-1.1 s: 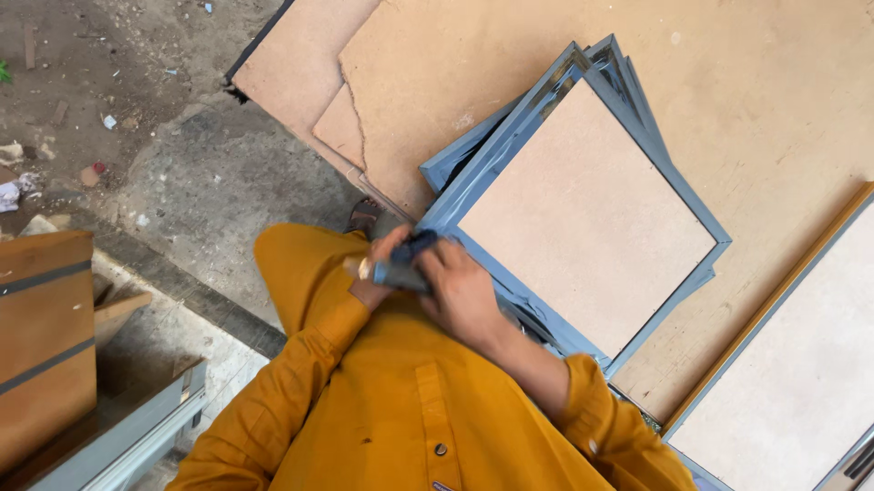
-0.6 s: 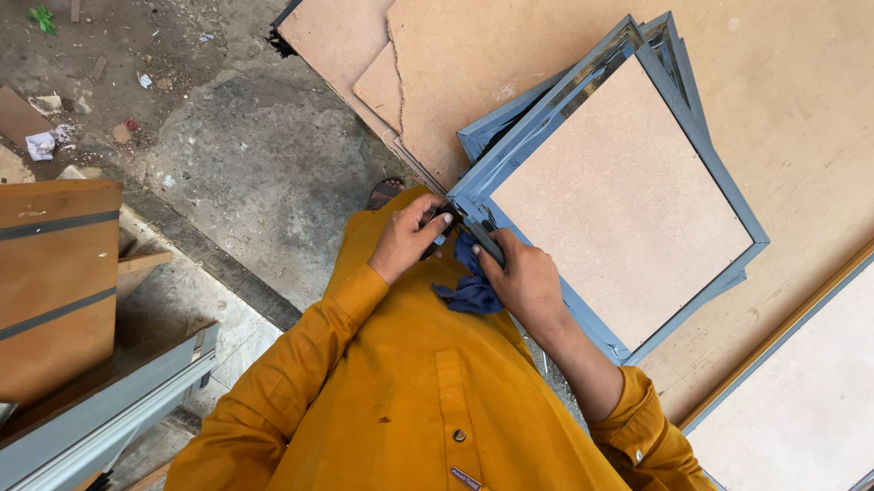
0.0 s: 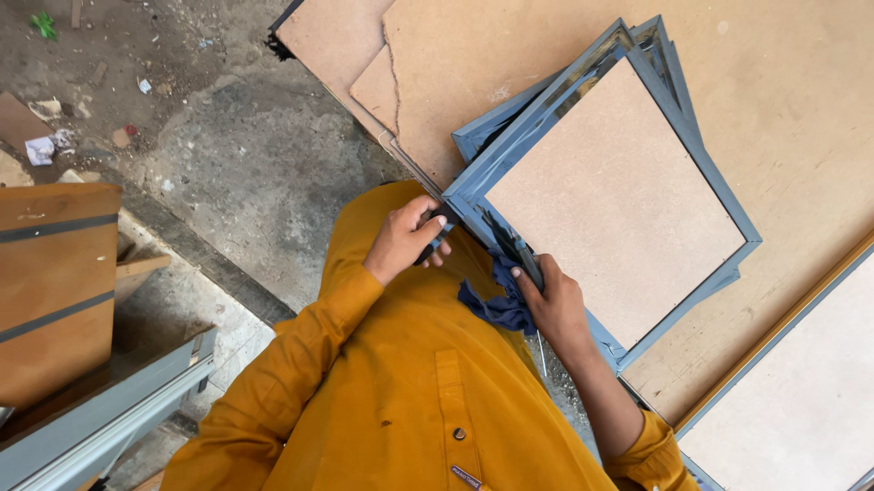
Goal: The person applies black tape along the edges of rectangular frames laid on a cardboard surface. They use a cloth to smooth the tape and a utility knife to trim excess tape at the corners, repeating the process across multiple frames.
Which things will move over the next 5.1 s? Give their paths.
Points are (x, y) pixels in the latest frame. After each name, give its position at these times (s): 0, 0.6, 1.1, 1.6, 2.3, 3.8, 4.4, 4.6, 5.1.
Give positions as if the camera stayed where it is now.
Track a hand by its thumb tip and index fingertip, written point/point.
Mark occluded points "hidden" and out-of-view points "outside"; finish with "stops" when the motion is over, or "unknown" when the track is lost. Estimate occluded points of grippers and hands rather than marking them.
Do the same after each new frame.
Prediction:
black tape roll: (434, 232) (538, 317) (609, 386) (603, 442) (621, 441) (591, 421) (593, 421) (589, 421) (579, 423)
utility knife: (522, 258) (614, 316) (654, 374) (780, 335) (745, 272) (770, 370) (781, 250) (758, 274) (684, 416)
dark blue cloth: (503, 303) (553, 369) (612, 418) (731, 376) (703, 325) (757, 343) (757, 238) (778, 249) (634, 432)
left hand: (444, 221)/(446, 216) (546, 314)/(552, 302) (620, 410)/(625, 371) (615, 444)/(609, 431) (644, 433)/(629, 421) (602, 420)/(591, 405) (605, 413)/(594, 413) (604, 410)/(593, 411) (590, 415)/(585, 404)
right hand: (514, 272)/(528, 271) (582, 349)/(584, 300) (628, 382)/(629, 382) (753, 344)/(751, 346) (728, 282)/(741, 289) (733, 357)/(762, 362) (754, 255)/(776, 265) (735, 281)/(757, 286) (665, 433)/(672, 410)

